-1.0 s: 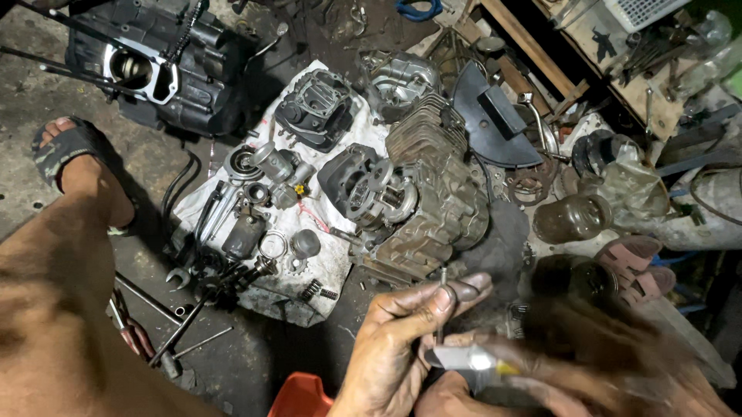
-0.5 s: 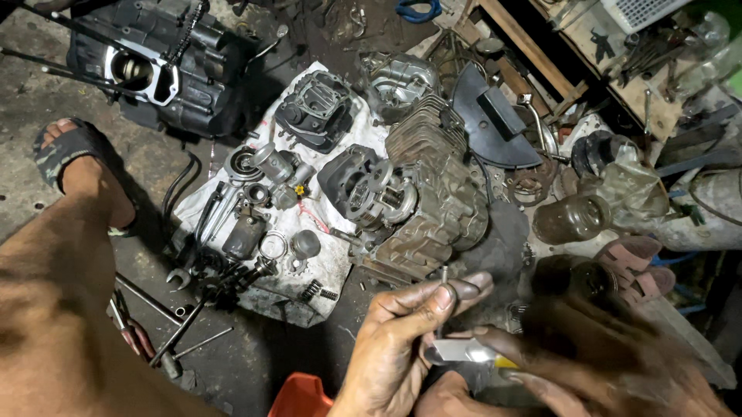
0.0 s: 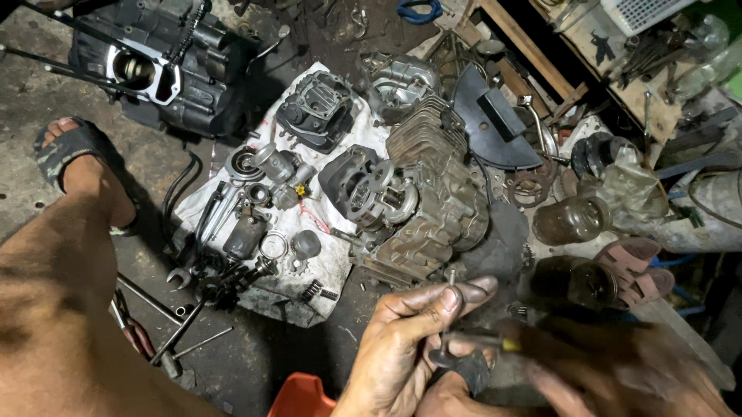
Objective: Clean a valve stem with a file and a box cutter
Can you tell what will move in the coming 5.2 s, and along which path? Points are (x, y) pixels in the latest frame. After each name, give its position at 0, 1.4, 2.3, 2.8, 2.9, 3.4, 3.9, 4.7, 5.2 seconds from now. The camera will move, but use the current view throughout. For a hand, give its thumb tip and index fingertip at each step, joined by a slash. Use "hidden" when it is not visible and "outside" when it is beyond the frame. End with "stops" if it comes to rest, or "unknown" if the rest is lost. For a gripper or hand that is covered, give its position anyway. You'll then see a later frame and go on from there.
metal engine valve: (445, 328) (461, 333) (463, 342) (463, 341) (463, 340) (464, 337) (452, 322) (484, 294) (487, 319)
yellow box cutter: (510, 345) (514, 351) (523, 357) (521, 364) (521, 359) (521, 352) (529, 334) (543, 302) (555, 324)
left hand: (457, 297)/(483, 293) (472, 308)/(487, 298) (475, 313)/(490, 319) (470, 307)/(489, 313) (470, 305)/(491, 312) (466, 302)/(491, 306) (440, 286)/(466, 291) (493, 304)/(475, 260) (471, 305)/(501, 301)
right hand: (537, 375)/(504, 336) (531, 375)/(503, 346) (532, 380)/(509, 359) (535, 380)/(501, 348) (533, 381)/(488, 340) (534, 377)/(491, 339) (563, 372)/(535, 335) (506, 301)/(514, 314) (562, 329)/(537, 300)

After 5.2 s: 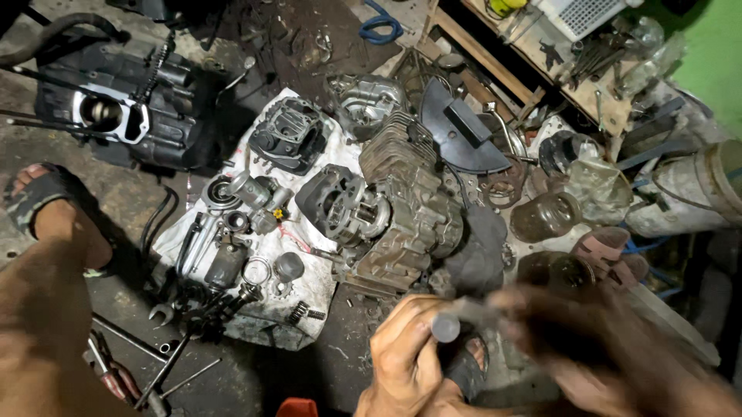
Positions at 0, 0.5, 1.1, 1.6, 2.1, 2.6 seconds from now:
metal engine valve: (445, 328) (449, 333) (451, 337) (455, 338) stops
left hand: (429, 316)/(457, 310) (436, 326)/(466, 320) (455, 338)/(469, 333) (456, 342)/(473, 337) stops
right hand: (516, 330)/(493, 304) (528, 345)/(497, 316) (533, 343)/(506, 312) (533, 353)/(504, 317) (524, 354)/(500, 323) (528, 352)/(498, 322)

